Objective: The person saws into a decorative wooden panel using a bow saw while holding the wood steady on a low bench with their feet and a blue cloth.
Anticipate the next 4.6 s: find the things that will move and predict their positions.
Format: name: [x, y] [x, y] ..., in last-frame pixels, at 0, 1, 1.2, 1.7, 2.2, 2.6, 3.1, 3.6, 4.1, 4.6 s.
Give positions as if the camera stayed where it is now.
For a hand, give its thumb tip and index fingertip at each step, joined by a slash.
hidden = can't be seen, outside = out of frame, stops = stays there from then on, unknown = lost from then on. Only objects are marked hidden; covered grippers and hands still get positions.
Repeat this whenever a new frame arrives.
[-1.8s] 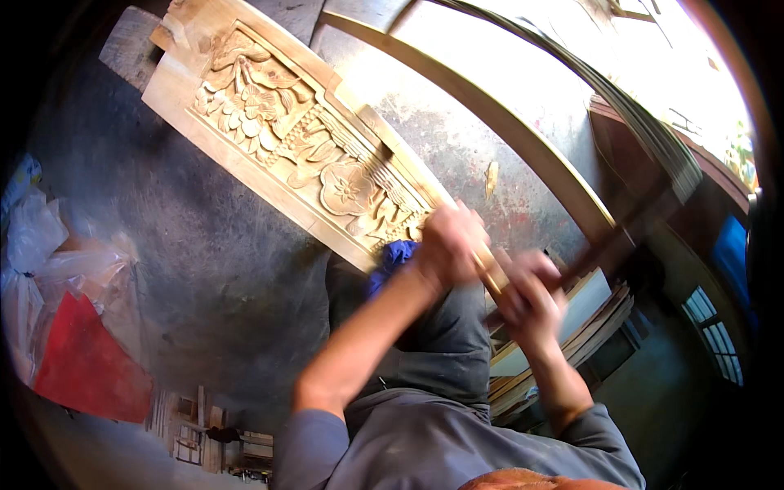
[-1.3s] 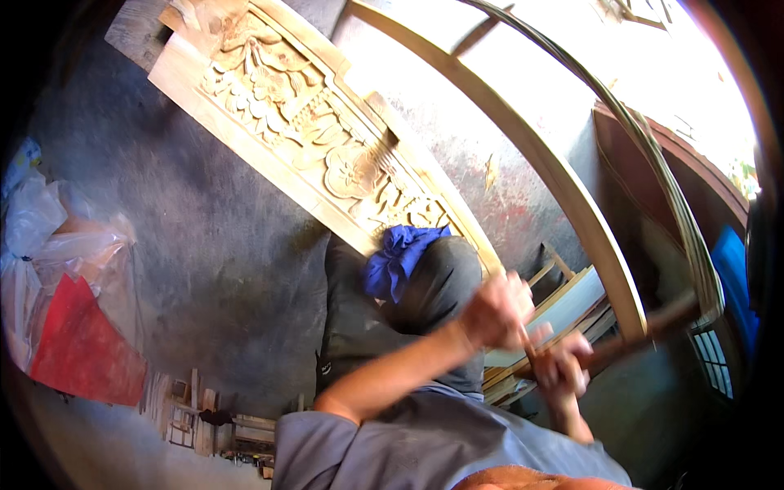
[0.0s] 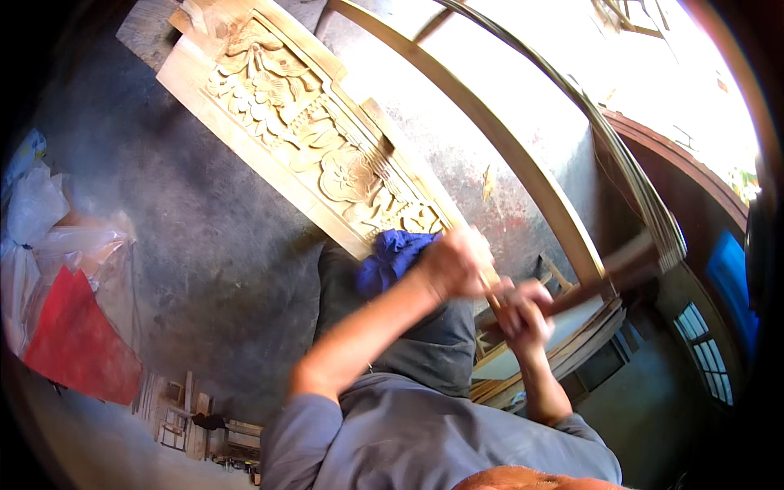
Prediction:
wooden bow saw: [492, 126] [547, 185] [484, 109] [535, 157] [537, 171] [472, 113] [460, 88] [491, 123] [529, 174] [461, 87]
left hand: [513, 278]/[477, 266] [567, 398]/[526, 374] [500, 248]/[460, 242] [552, 365]/[511, 338] [565, 395]/[526, 372] [507, 269]/[471, 257] [486, 228]/[449, 222] [507, 269]/[472, 256] [546, 353]/[512, 337] [406, 225]/[387, 211]
right hand: [522, 297]/[518, 301] [580, 421]/[570, 422] [507, 260]/[500, 265] [569, 382]/[562, 385] [582, 410]/[569, 421] [510, 285]/[507, 290] [492, 241]/[489, 242] [514, 285]/[509, 287] [555, 372]/[547, 379] [481, 227]/[476, 225]

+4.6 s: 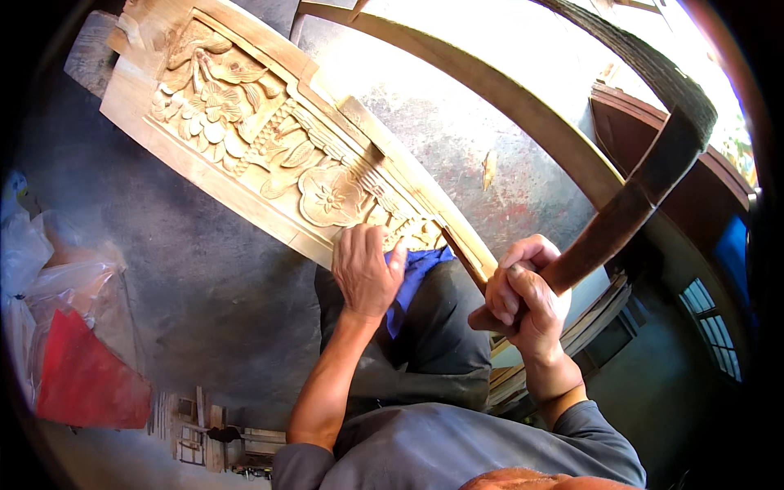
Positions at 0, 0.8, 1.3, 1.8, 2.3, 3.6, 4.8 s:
wooden bow saw: [484, 77] [460, 54] [470, 59] [448, 53] [472, 62] [560, 144] [534, 131]
blue cloth: [412, 276] [412, 276] [412, 276] [450, 287] [410, 298] stops
left hand: [413, 247]/[389, 232] [390, 240]/[381, 226] [397, 239]/[374, 217] [449, 288]/[438, 271] [428, 303]/[421, 291] [554, 339]/[549, 305] [539, 307]/[506, 301]
right hand: [514, 267]/[507, 263] [495, 253]/[491, 241] [476, 232]/[475, 231] [482, 219]/[481, 220] [477, 230]/[474, 234] [573, 378]/[571, 373] [559, 342]/[557, 341]

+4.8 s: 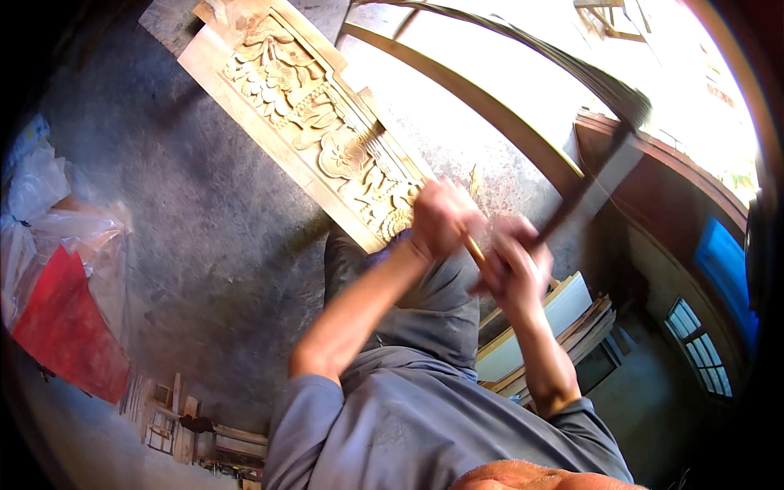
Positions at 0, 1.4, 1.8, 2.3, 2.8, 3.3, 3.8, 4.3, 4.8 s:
wooden bow saw: [472, 96] [527, 150] [477, 101] [449, 74] [477, 106] [458, 67] [539, 156] [502, 123] [458, 80]
left hand: [490, 222]/[466, 225] [556, 326]/[515, 318] [492, 226]/[465, 228] [463, 184]/[438, 191] [499, 240]/[466, 233] [466, 182]/[458, 173] [553, 353]/[536, 313] [516, 264]/[481, 249] [482, 203]/[452, 203]
right hand: [507, 242]/[506, 243] [573, 357]/[574, 362] [510, 245]/[508, 249] [476, 201]/[475, 205] [515, 263]/[512, 263] [476, 177]/[482, 180] [576, 370]/[568, 366] [521, 279]/[518, 274] [488, 219]/[489, 216]

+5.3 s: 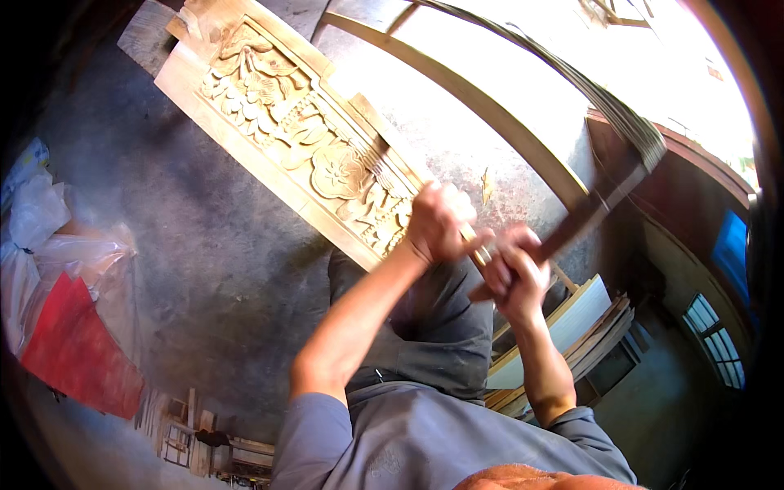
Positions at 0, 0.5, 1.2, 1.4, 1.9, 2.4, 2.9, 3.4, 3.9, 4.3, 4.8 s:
wooden bow saw: [472, 98] [512, 148] [491, 110] [507, 137] [455, 92] [459, 94] [498, 138] [542, 155] [548, 179] [444, 81] [441, 73]
left hand: [502, 236]/[466, 231] [542, 316]/[504, 302] [515, 261]/[477, 251] [534, 298]/[492, 286] [490, 232]/[451, 229] [495, 230]/[457, 222] [535, 305]/[495, 290] [581, 367]/[535, 348] [582, 388]/[540, 364] [479, 221]/[445, 220] [481, 216]/[449, 210]
right hand: [514, 249]/[513, 250] [557, 331]/[555, 343] [526, 273]/[522, 282] [543, 308]/[540, 319] [493, 242]/[489, 250] [502, 238]/[499, 244] [549, 323]/[540, 328] [597, 391]/[591, 392] [597, 404]/[588, 411] [481, 230]/[478, 233] [490, 216]/[486, 224]

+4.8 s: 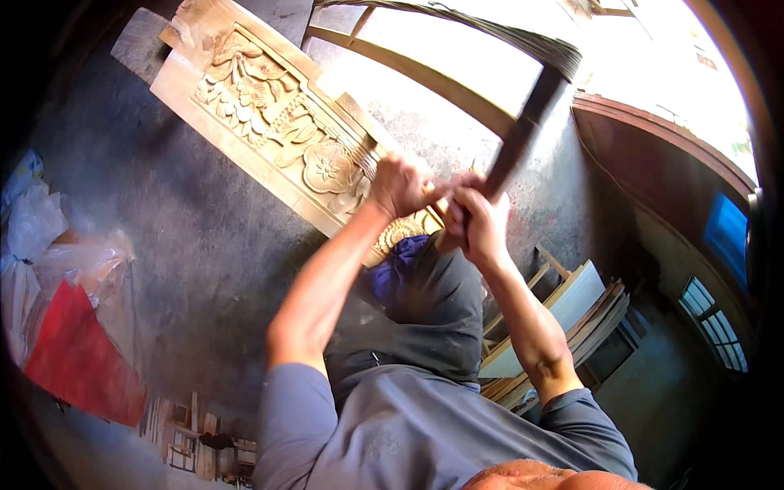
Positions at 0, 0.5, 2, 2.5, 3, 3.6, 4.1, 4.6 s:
wooden bow saw: [419, 73] [475, 117] [541, 179] [509, 163] [456, 118] [451, 109] [423, 73] [465, 112]
left hand: [463, 204]/[433, 200] [514, 272]/[476, 256] [562, 378]/[565, 320] [545, 334]/[517, 320] [481, 237]/[459, 241] [485, 233]/[463, 239] [451, 189]/[439, 194] [480, 233]/[457, 236]
right hand: [469, 203]/[466, 211] [529, 285]/[525, 288] [592, 399]/[586, 397] [556, 348]/[556, 352] [496, 256]/[494, 261] [505, 252]/[504, 256] [458, 193]/[456, 200] [500, 250]/[498, 258]

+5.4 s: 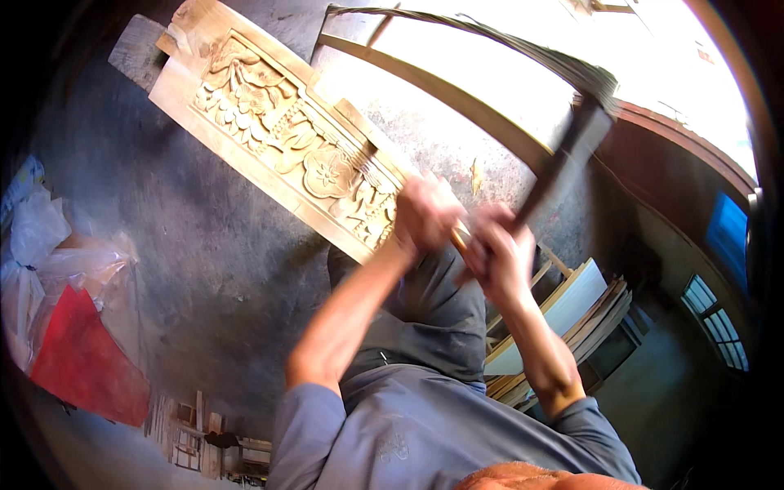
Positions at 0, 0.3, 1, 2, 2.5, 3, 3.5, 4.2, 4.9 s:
wooden bow saw: [443, 92] [520, 143] [486, 121] [484, 91] [460, 81] [449, 58] [476, 74] [445, 51] [431, 65]
left hand: [470, 220]/[453, 223] [544, 310]/[513, 306] [496, 245]/[464, 244] [394, 260]/[386, 246] [278, 276]/[276, 286] [473, 149]/[435, 153] [464, 135]/[443, 157] [443, 111]/[419, 142] [428, 103]/[406, 127]
right hand: [489, 232]/[488, 235] [566, 335]/[566, 338] [511, 264]/[507, 266] [457, 208]/[446, 203] [437, 186]/[429, 183] [418, 161]/[419, 158] [588, 373]/[570, 382] unknown

